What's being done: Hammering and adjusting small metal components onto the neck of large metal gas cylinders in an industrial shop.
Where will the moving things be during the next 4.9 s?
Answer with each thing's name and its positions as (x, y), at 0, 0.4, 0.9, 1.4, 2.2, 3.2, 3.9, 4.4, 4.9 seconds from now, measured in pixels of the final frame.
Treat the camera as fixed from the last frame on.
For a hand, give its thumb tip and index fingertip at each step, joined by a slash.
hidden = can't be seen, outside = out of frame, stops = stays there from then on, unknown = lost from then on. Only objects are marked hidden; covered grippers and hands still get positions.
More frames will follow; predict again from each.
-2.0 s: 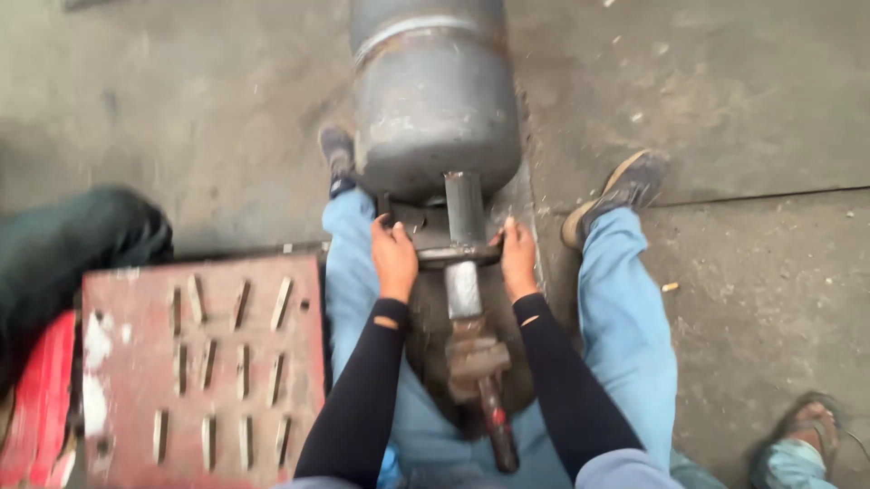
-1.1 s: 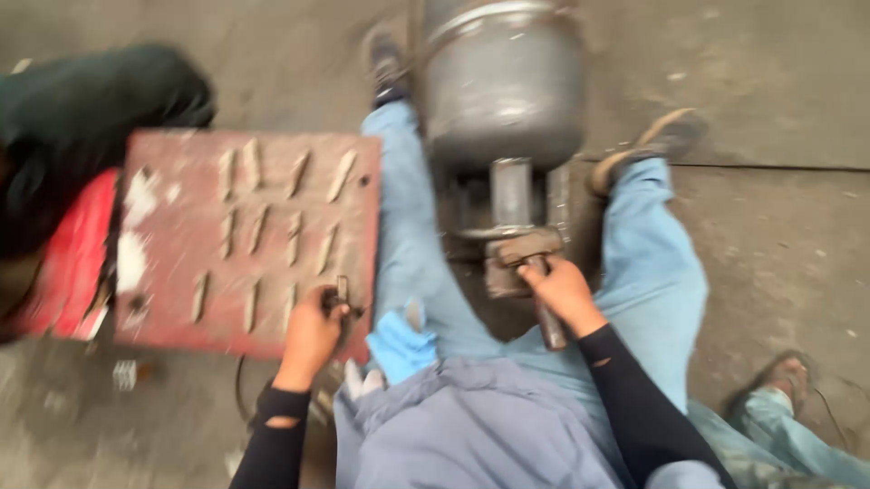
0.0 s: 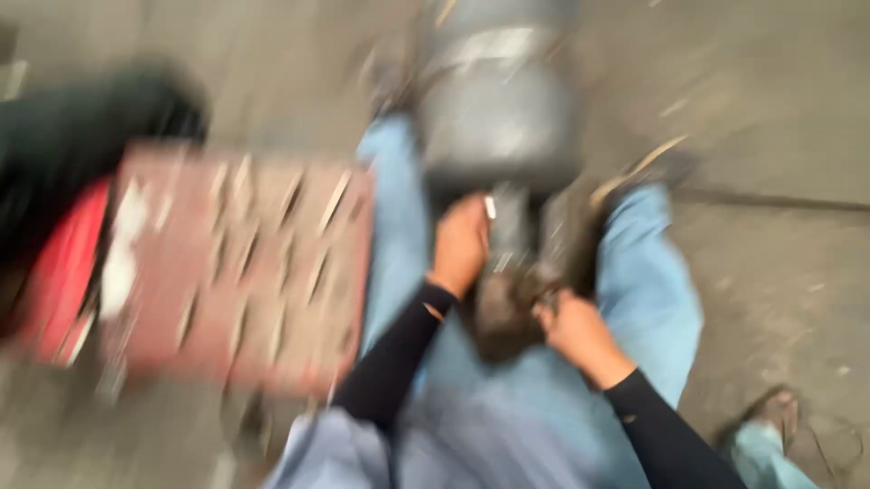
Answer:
gray gas cylinder marked 3003: (498, 88) (498, 88) (498, 88) (498, 88) (511, 114) (492, 93) (505, 108) stops
heavy metal hammer: (544, 292) (521, 301) (554, 312) (610, 249) (507, 335) (507, 335) (544, 273) (561, 294) (564, 237)
steel stamping punch Z: (488, 208) (333, 335) stops
steel stamping punch I: (277, 333) (272, 330) (524, 222) (525, 233) (291, 334) stops
steel stamping punch S: (334, 201) (334, 201) (334, 201) (334, 201) (334, 201) (334, 201) (408, 201) (525, 198) (515, 207)
left hand: (480, 230)/(482, 215) (296, 343)/(280, 322) (528, 230)/(527, 217) (524, 239)/(527, 228) (410, 261)/(400, 247) (508, 210)/(483, 219) (417, 219)/(411, 205) (523, 209)/(524, 195) (495, 207)/(498, 193)
right hand: (537, 298)/(557, 295) (520, 325)/(538, 316) (555, 323)/(560, 331) (585, 254)/(585, 260) (540, 224)/(542, 235) (549, 216)/(545, 226) (526, 289)/(539, 289) (559, 300)/(569, 303) (555, 261)/(567, 253)

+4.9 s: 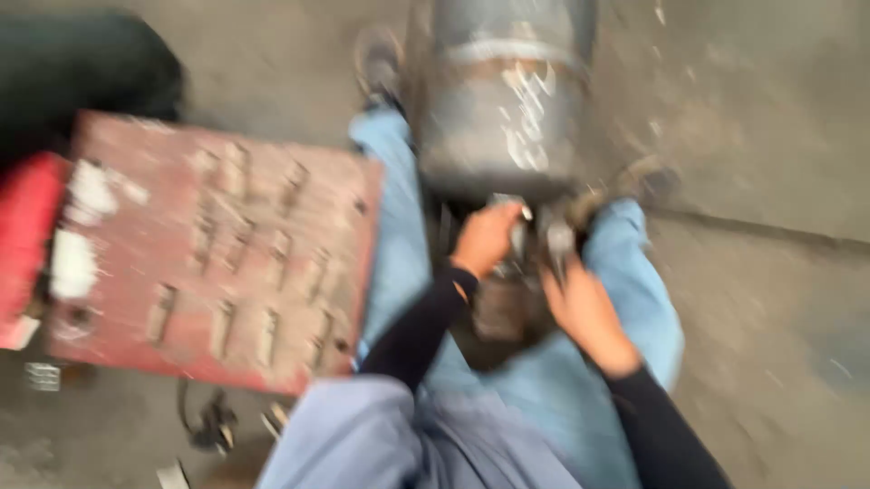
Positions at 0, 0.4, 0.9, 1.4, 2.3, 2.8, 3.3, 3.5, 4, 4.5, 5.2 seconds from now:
heavy metal hammer: (557, 244) (530, 286) (530, 293) (525, 245) (526, 295) (688, 289) (511, 305) (513, 304) (772, 367) (555, 291) (527, 290)
steel stamping punch S: (523, 212) (362, 179) stops
steel stamping punch 4: (292, 187) (301, 164) (534, 206) (518, 224) (323, 160) stops
steel stamping punch 3: (237, 173) (237, 173) (237, 173) (237, 173) (524, 204) (533, 220) (518, 221) (529, 224) (524, 237) (257, 139) (291, 140)
steel stamping punch 0: (277, 259) (277, 259) (277, 259) (277, 259) (277, 259) (277, 259) (277, 259) (277, 259) (277, 259) (277, 259) (528, 208)
left hand: (503, 209)/(509, 195) (314, 191)/(306, 166) (535, 217)/(534, 202) (500, 230)/(510, 217) (520, 221)/(521, 206) (522, 228)/(528, 215) (514, 227)/(515, 215) (521, 231)/(524, 218) (513, 240)/(519, 229) (260, 161)/(244, 135) (531, 220)/(533, 209)
right hand: (556, 273)/(568, 266) (532, 310)/(545, 303) (543, 307)/(555, 303) (559, 281)/(571, 281) (541, 312)/(553, 309) (611, 280)/(606, 284) (528, 327)/(542, 324) (530, 325)/(544, 321) (655, 301)/(632, 298) (542, 309)/(560, 301) (544, 308)/(559, 301)

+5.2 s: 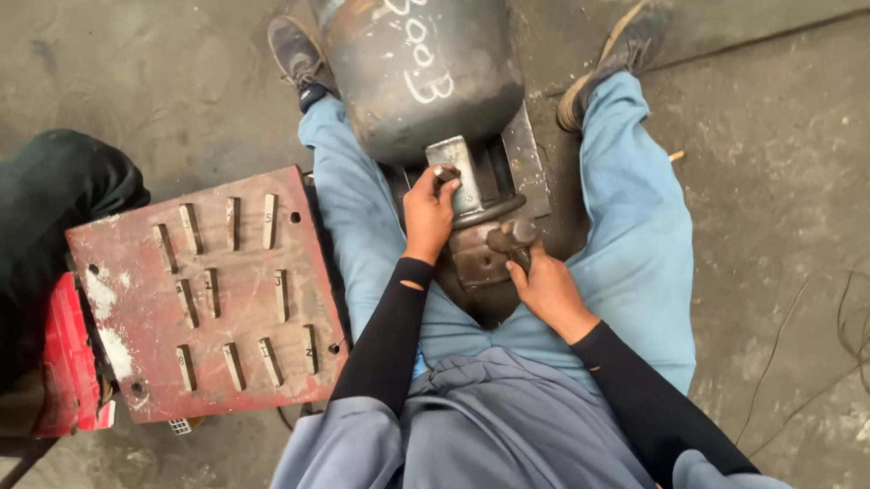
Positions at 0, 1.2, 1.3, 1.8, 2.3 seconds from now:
heavy metal hammer: (514, 242) (553, 176) (695, 165) (545, 241) (519, 249)
steel stamping punch 0: (444, 174) (453, 180) (456, 182) (232, 268) (232, 285)
steel stamping punch J: (281, 295) (281, 295) (281, 295) (281, 295) (367, 248)
left hand: (456, 183)/(453, 171) (457, 188)/(453, 175) (457, 185)/(453, 173) (267, 254)/(251, 237) (380, 255)/(369, 237)
right hand: (510, 263)/(529, 248) (531, 229)/(544, 233) (536, 208)/(543, 205) (535, 267)/(558, 254) (517, 275)/(537, 268)

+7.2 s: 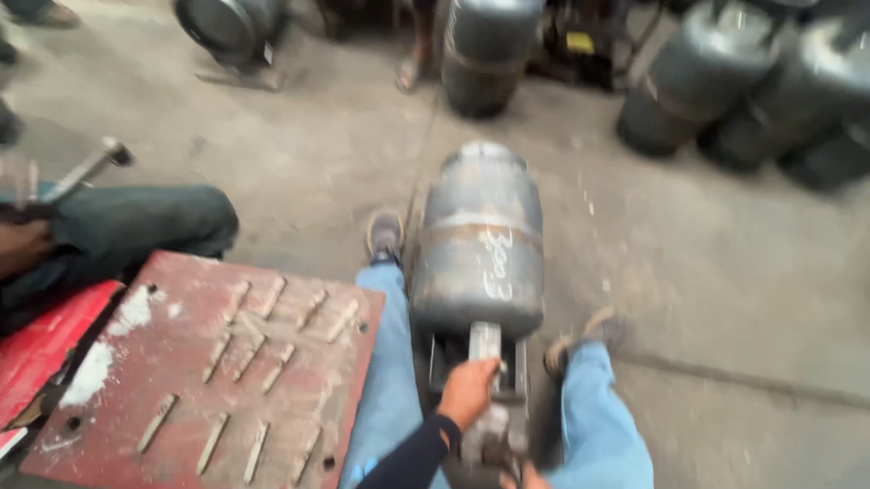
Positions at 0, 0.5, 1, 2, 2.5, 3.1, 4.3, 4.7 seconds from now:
gray gas cylinder marked 3003: (478, 247) (478, 247) (478, 247) (478, 237) (500, 184) (393, 117) (199, 162) (199, 162)
gray gas cylinder marked 3004: (487, 48) (487, 48) (487, 48) (487, 48) (487, 48) (487, 48) (487, 48) (553, 140)
heavy metal hammer: (510, 456) (606, 359) (509, 450) (496, 435) stops
steel stamping punch J: (500, 367) (492, 361) (446, 334) (322, 370) stops
left hand: (487, 369)/(494, 358) (486, 363)/(490, 354) (441, 359)/(445, 342) (530, 372)/(531, 361) (489, 252)/(499, 260) (383, 113)/(375, 100) unknown
right hand: (501, 483)/(510, 469) (560, 384)/(563, 394) (506, 457)/(515, 463) (527, 377)/(510, 370) (530, 221)/(532, 218) (387, 139)/(400, 97) (486, 329)/(484, 333) (533, 232)/(514, 229)

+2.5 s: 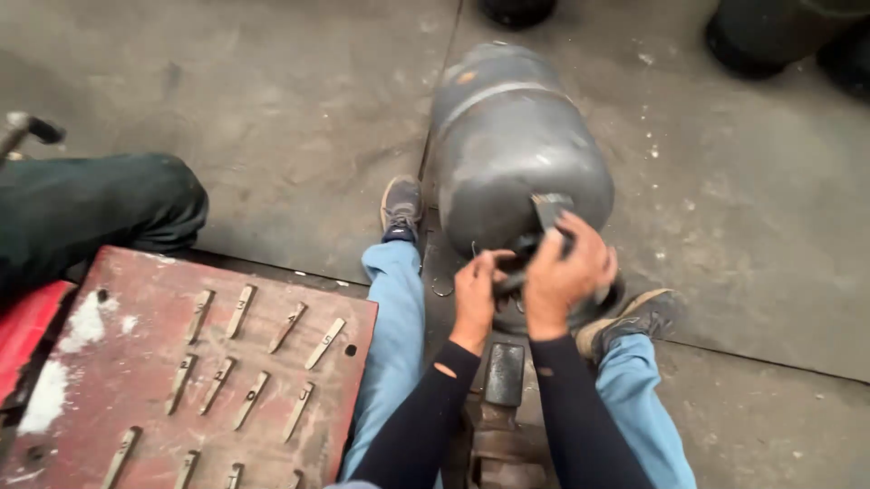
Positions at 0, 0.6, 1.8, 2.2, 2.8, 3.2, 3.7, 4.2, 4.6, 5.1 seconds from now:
gray gas cylinder marked 3003: (519, 152) (354, 31) (103, 121) stops
gray gas cylinder marked 3004: (517, 9) (517, 9) (517, 9) (610, 89) (562, 170) (516, 200) (487, 304) stops
heavy metal hammer: (506, 469) (506, 469) (506, 469) (506, 469) (506, 469) (506, 469) (522, 486) (512, 443) (577, 469) (536, 426)
steel stamping punch Z: (296, 480) (296, 480) (296, 480) (296, 480) (296, 480) (296, 480) (363, 455) (433, 430) (496, 373) (400, 385)
left hand: (501, 253)/(516, 255) (306, 70)/(289, 44) unknown
right hand: (564, 225)/(567, 215) (329, 105)/(336, 31) (498, 335)/(495, 336) (567, 227)/(538, 216) (566, 294)/(542, 286) (543, 337)/(531, 345) (531, 475)/(547, 470) (509, 466)/(533, 448) outside/(569, 485) (525, 458)/(547, 444)

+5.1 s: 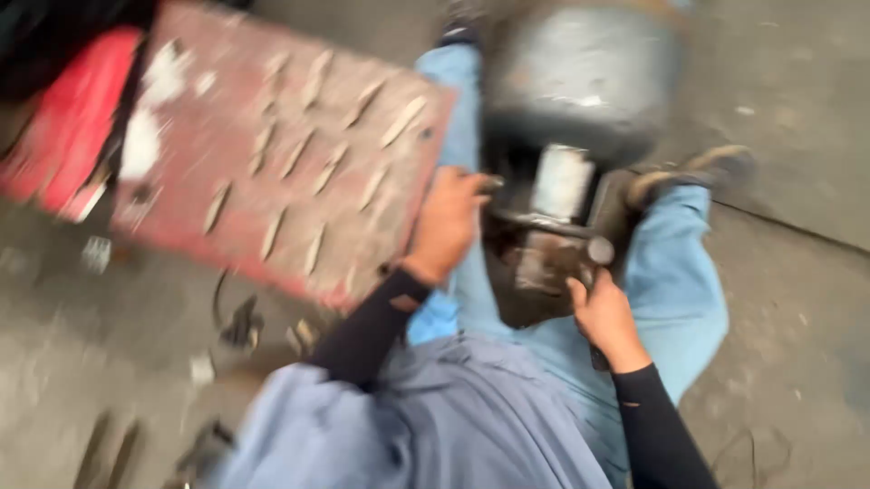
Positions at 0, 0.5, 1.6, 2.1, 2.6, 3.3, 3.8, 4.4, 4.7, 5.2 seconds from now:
gray gas cylinder marked 3004: (585, 71) (585, 71) (585, 71) (586, 94) (588, 103) (615, 96) stops
heavy metal hammer: (587, 261) (560, 300) (532, 321) (523, 327) (523, 327) (542, 322) (594, 271) (646, 275) (636, 224) (573, 288)
steel stamping punch Z: (487, 182) hidden (363, 274) stops
steel stamping punch I: (314, 250) (403, 255) (316, 258) (326, 262) stops
steel stamping punch S: (402, 121) (402, 121) (402, 121) (402, 121) (402, 121) (402, 121) (513, 184) (590, 209) (577, 213) (404, 152)
steel stamping punch 4: (363, 105) (363, 105) (363, 105) (363, 105) (363, 105) (363, 105) (363, 105) (363, 105) (363, 105) (382, 126)
left hand: (467, 218)/(472, 201) (420, 272)/(417, 252) (326, 275)/(319, 246) (487, 200)/(486, 207) (553, 218)/(518, 204) (451, 165)/(441, 147) (510, 195)/(512, 176) (577, 214)/(592, 199) (566, 220)/(581, 204) (384, 144)/(385, 119)
right hand: (567, 288)/(586, 286) (552, 321)/(568, 319) (534, 328)/(535, 343) (550, 191)/(573, 206) (586, 237)/(559, 249) (542, 323)/(543, 328) (585, 286)/(597, 285) (634, 295)/(633, 303) (624, 263)/(633, 258) (562, 312)/(574, 310)

